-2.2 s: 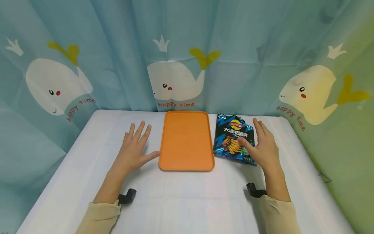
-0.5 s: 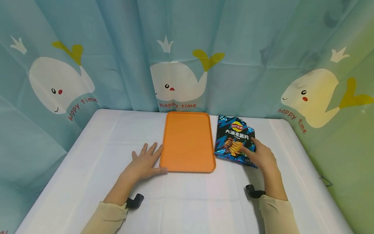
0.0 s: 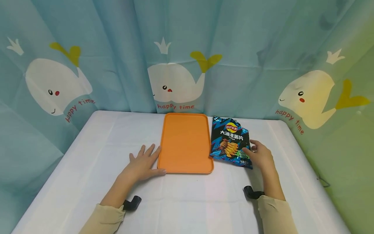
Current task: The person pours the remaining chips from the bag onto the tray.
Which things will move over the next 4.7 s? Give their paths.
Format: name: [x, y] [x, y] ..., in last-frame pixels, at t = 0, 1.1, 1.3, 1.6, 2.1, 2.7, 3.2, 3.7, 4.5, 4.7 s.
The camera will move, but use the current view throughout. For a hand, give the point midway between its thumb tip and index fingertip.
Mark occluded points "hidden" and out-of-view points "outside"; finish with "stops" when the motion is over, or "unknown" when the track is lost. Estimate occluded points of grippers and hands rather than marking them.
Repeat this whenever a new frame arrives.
blue and black chip bag: [231, 142] [230, 136] [229, 134] [224, 132] [219, 134] [217, 132] [214, 130] [211, 130] stops
right hand: [248, 145] [252, 134] [252, 131] [250, 128] [243, 129] [239, 125] [235, 121] [231, 118] [223, 116] [222, 115]

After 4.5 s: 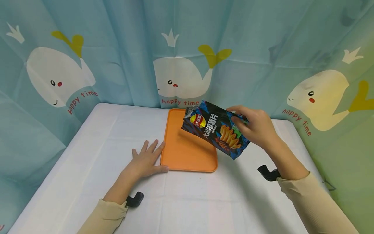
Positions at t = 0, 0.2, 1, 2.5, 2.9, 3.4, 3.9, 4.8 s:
blue and black chip bag: [216, 129] [216, 129] [216, 129] [220, 129] [218, 127] [221, 130] [222, 133] [224, 131]
right hand: [230, 115] [229, 114] [222, 113] [220, 110] [219, 109] [219, 110] [220, 112] [222, 110]

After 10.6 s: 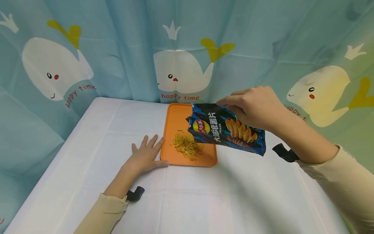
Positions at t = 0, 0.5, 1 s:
right hand: [223, 105] [222, 106] [231, 105]

